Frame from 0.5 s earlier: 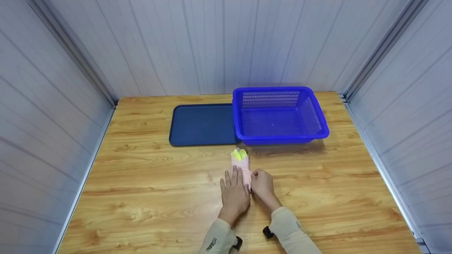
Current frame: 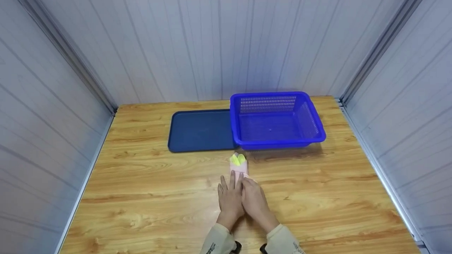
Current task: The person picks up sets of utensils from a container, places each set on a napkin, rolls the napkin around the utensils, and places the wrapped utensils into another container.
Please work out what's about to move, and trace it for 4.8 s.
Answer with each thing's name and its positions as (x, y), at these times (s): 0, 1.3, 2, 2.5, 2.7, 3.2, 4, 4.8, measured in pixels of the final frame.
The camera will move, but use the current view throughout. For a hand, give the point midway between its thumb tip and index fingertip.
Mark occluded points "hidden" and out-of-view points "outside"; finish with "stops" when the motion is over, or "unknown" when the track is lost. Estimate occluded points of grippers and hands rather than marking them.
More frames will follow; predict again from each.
pink napkin roll with yellow utensils: (239, 174) (240, 175) (240, 174) (241, 173) (242, 173) (234, 176) (228, 172) (246, 121)
left hand: (241, 183) (235, 182) (240, 179) (244, 177) (245, 176) (238, 178) (230, 173) (239, 121)
right hand: (241, 180) (240, 182) (242, 182) (246, 180) (248, 177) (240, 179) (232, 174) (249, 125)

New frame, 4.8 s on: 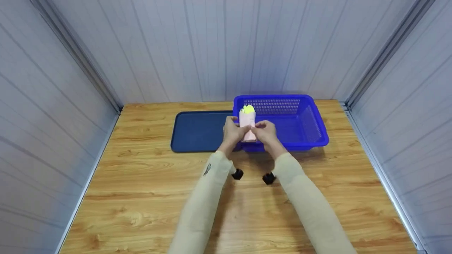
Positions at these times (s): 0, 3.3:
right hand: (251, 128) (259, 132)

